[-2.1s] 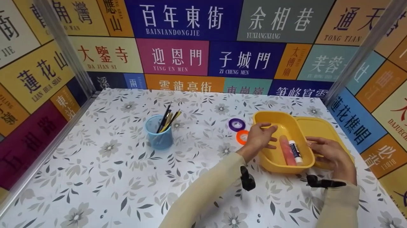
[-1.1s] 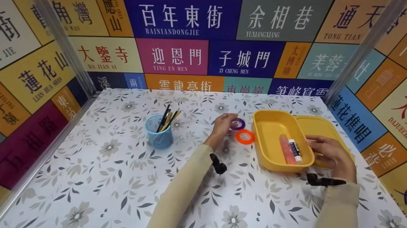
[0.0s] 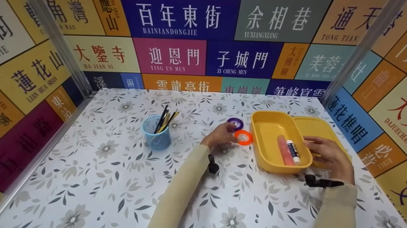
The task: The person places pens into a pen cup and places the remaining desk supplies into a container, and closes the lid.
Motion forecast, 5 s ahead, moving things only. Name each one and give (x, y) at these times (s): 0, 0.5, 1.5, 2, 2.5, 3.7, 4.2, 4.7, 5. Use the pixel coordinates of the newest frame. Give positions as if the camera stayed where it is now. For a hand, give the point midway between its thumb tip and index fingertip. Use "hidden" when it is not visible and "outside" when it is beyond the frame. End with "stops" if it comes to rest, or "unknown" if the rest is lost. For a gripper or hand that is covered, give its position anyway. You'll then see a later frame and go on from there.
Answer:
orange tape roll: (243, 137) (243, 137) (243, 138) (243, 139) (244, 138) (260, 127) (269, 133) (277, 141) (277, 143)
left hand: (241, 132) (243, 132) (247, 133) (246, 137) (246, 136) (263, 126) (273, 132) (280, 139) (280, 140)

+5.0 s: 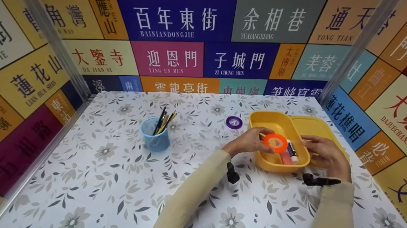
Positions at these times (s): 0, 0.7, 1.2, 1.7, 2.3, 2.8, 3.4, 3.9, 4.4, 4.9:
orange tape roll: (275, 143) (273, 158) stops
left hand: (278, 140) (281, 139) (270, 126) (257, 119) (246, 117) (242, 114) (240, 116) (239, 118) stops

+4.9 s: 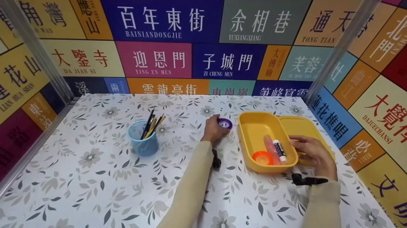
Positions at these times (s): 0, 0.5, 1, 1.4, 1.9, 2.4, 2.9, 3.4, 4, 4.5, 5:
purple tape roll: (225, 124) (222, 123) (218, 120) (222, 119) (225, 120) (234, 124) (246, 127) (257, 129) (259, 132) (254, 144) (254, 144)
left hand: (228, 120) (227, 118) (223, 115) (226, 114) (230, 116) (239, 120) (250, 122) (261, 124) (264, 126) (260, 123) (256, 120)

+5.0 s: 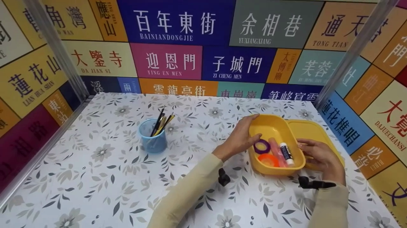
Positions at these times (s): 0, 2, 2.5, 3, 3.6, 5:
left hand: (264, 122) (255, 139) stops
right hand: (299, 138) (299, 139) (299, 139) (303, 137) (318, 135) (345, 155)

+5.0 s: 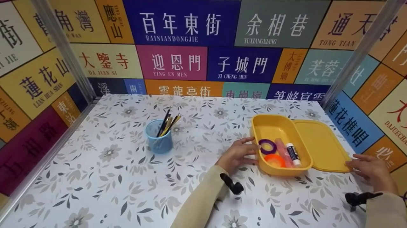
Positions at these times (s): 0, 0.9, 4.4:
yellow container lid: (320, 146) (319, 151) (324, 153)

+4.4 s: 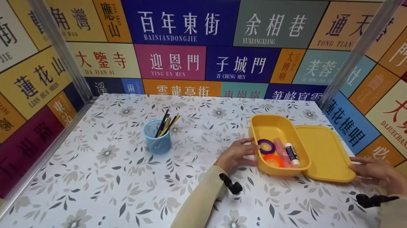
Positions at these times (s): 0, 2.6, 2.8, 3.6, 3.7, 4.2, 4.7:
yellow container lid: (322, 153) hidden (304, 114) (291, 120) (291, 121) (287, 126) (286, 131)
left hand: (261, 141) (261, 138) (261, 137) (266, 124) (265, 124) (264, 127) (266, 132)

